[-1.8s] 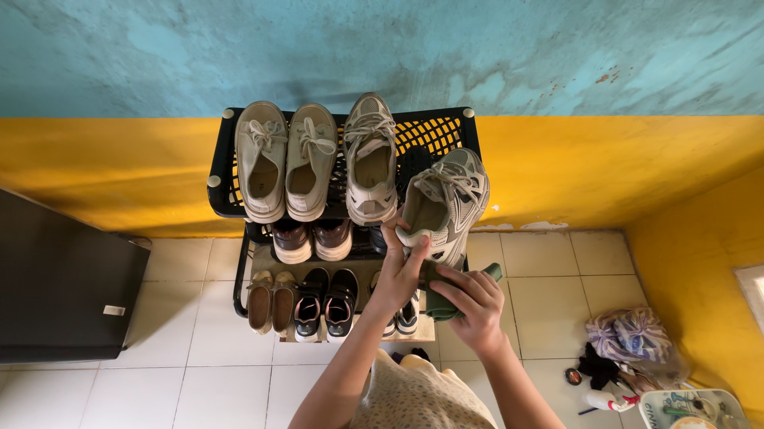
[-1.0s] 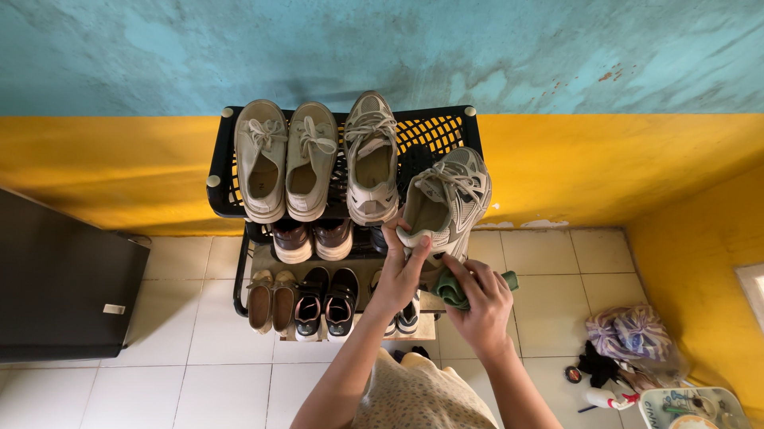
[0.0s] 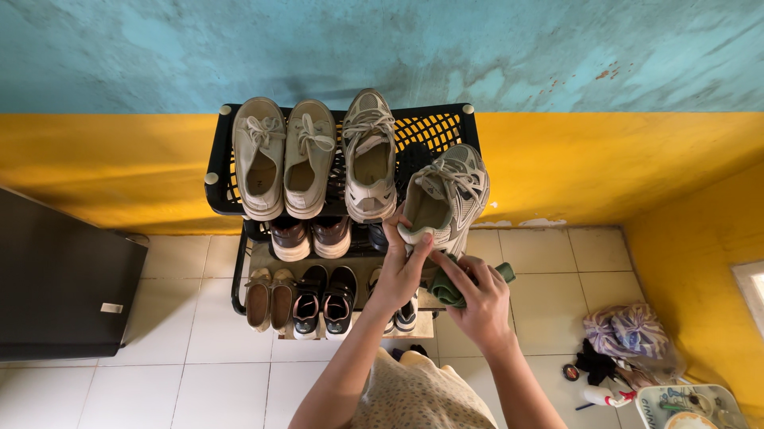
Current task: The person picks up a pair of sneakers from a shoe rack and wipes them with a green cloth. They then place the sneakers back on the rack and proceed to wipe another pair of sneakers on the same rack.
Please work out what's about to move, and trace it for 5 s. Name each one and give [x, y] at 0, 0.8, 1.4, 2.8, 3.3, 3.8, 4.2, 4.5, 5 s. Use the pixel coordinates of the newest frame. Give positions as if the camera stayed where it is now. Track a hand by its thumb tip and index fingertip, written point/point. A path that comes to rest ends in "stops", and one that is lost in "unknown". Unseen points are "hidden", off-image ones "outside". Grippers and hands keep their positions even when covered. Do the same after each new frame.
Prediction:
green cloth: [457, 286] [455, 284] [476, 257] [466, 284] [464, 284] [463, 276] [478, 270] [478, 270] [498, 263]
right hand: [447, 290]/[439, 252] [452, 284]/[458, 257] [469, 259]/[472, 241] [441, 285]/[448, 252] [444, 284]/[448, 257] [449, 274]/[452, 257] [466, 260]/[465, 253] [470, 259]/[468, 252] [481, 254]/[483, 248]

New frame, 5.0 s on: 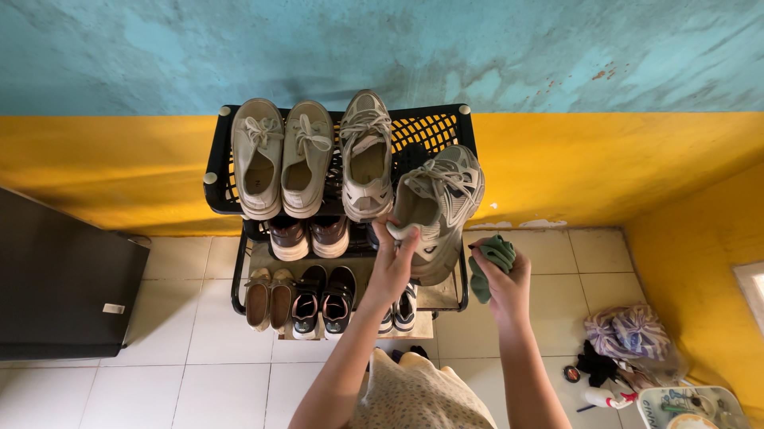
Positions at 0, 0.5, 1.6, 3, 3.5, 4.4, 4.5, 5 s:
green cloth: [492, 262] [494, 258] [446, 225] [470, 213] [503, 200] [472, 208] stops
left hand: [411, 231]/[400, 220] [399, 221]/[386, 208] [396, 223]/[384, 211] [425, 252]/[388, 229] [423, 256]/[396, 242] stops
right hand: [476, 253]/[478, 247] [479, 248]/[479, 245] [448, 229]/[443, 204] [471, 220]/[468, 197] [498, 202]/[504, 185] [478, 213]/[477, 191] [487, 210]/[484, 187] [482, 214]/[480, 192]

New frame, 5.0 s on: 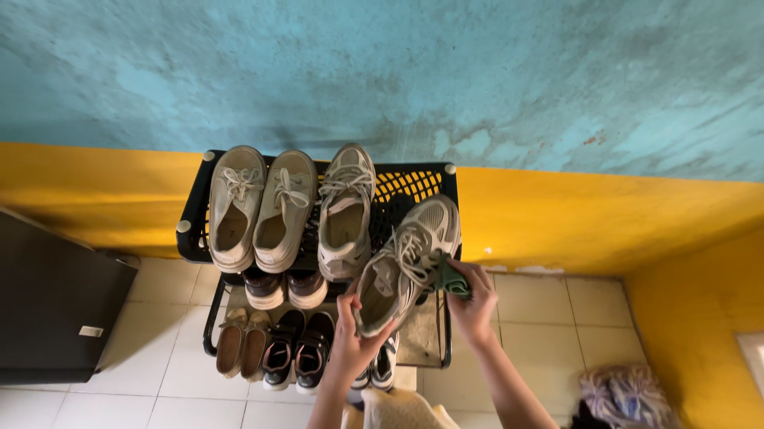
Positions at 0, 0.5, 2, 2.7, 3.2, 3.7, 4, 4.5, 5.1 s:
grey and white running sneaker: [407, 263] [410, 264] [410, 264] [412, 268] [413, 268] [423, 265] [420, 262] [412, 263] [406, 261]
green cloth: [451, 279] [464, 265] [463, 250] [462, 233] [473, 239] [481, 266] [457, 248] [443, 256] [451, 295]
left hand: [393, 320]/[362, 303] [394, 323]/[367, 308] [394, 321]/[369, 304] [395, 324]/[370, 307] [398, 325]/[373, 308] [403, 325]/[381, 323] [398, 328]/[390, 328] [381, 321]/[376, 327] [372, 325]/[366, 325]
right hand: [457, 281]/[455, 259] [468, 260]/[464, 246] [473, 252]/[463, 228] [469, 241]/[465, 215] [483, 245]/[478, 221] [489, 271]/[483, 246] [470, 258]/[464, 228] [461, 260]/[444, 233] [434, 288]/[446, 276]

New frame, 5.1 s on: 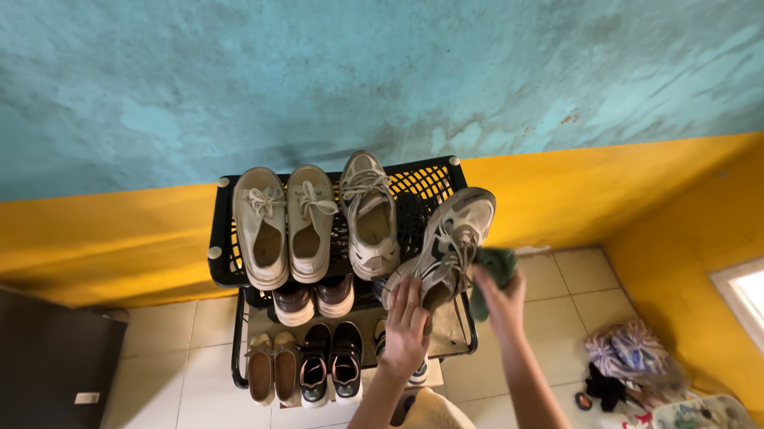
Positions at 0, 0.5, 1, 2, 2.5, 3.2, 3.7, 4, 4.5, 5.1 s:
green cloth: [492, 274] [478, 285] [481, 279] [546, 239] [483, 225] [485, 225] [486, 232] [490, 226] [487, 249] [482, 260]
left hand: [423, 316]/[420, 316] [434, 316]/[430, 319] [456, 315]/[433, 307] [416, 304]/[416, 300] [418, 304]/[414, 297] [421, 300]/[414, 294] [427, 302]/[415, 293] [431, 303]/[421, 295] [434, 302]/[417, 292] [436, 304]/[413, 293]
right hand: [476, 270]/[483, 258] [454, 285]/[474, 258] [465, 289]/[474, 270] [534, 232]/[534, 223] [493, 224]/[481, 202] [490, 224]/[477, 204] [490, 233]/[473, 219] [488, 228]/[479, 218] [484, 231]/[475, 228] [472, 251]/[466, 249]

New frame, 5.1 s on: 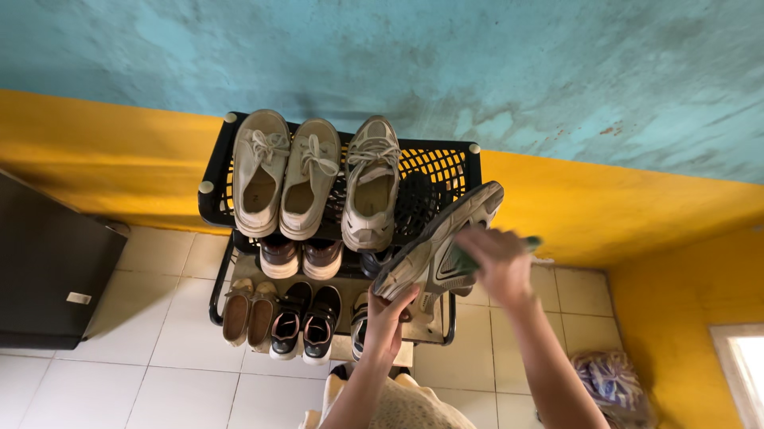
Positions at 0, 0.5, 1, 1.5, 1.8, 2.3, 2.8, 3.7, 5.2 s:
green cloth: [470, 255] [457, 278] [488, 241] [452, 295] [458, 294] [452, 303] [477, 288] [478, 260] [474, 275]
right hand: [462, 243]/[456, 239] [459, 255]/[447, 256] [486, 234]/[478, 223] [446, 286]/[440, 273] [444, 288]/[447, 273] [450, 287]/[449, 274] [476, 277]/[474, 262] [478, 257]/[475, 239] [473, 269]/[467, 253]

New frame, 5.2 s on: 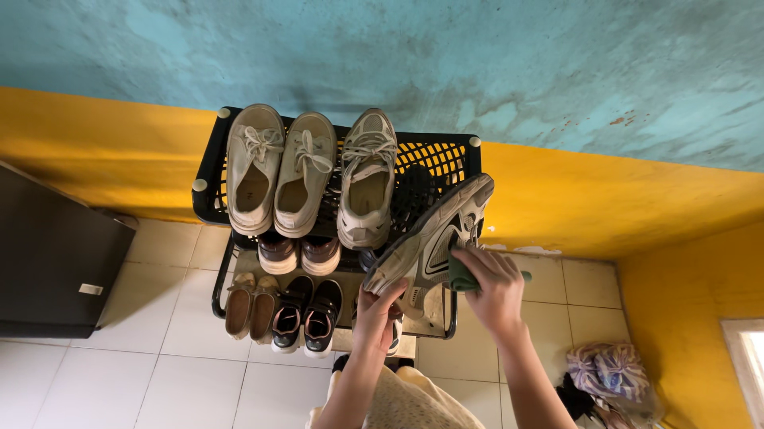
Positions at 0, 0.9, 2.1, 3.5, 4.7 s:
green cloth: [466, 273] [481, 258] [493, 226] [490, 224] [426, 312]
right hand: [465, 266]/[459, 251] [485, 253]/[478, 234] [500, 227]/[492, 206] [497, 219]/[490, 200] [418, 301]/[414, 283]

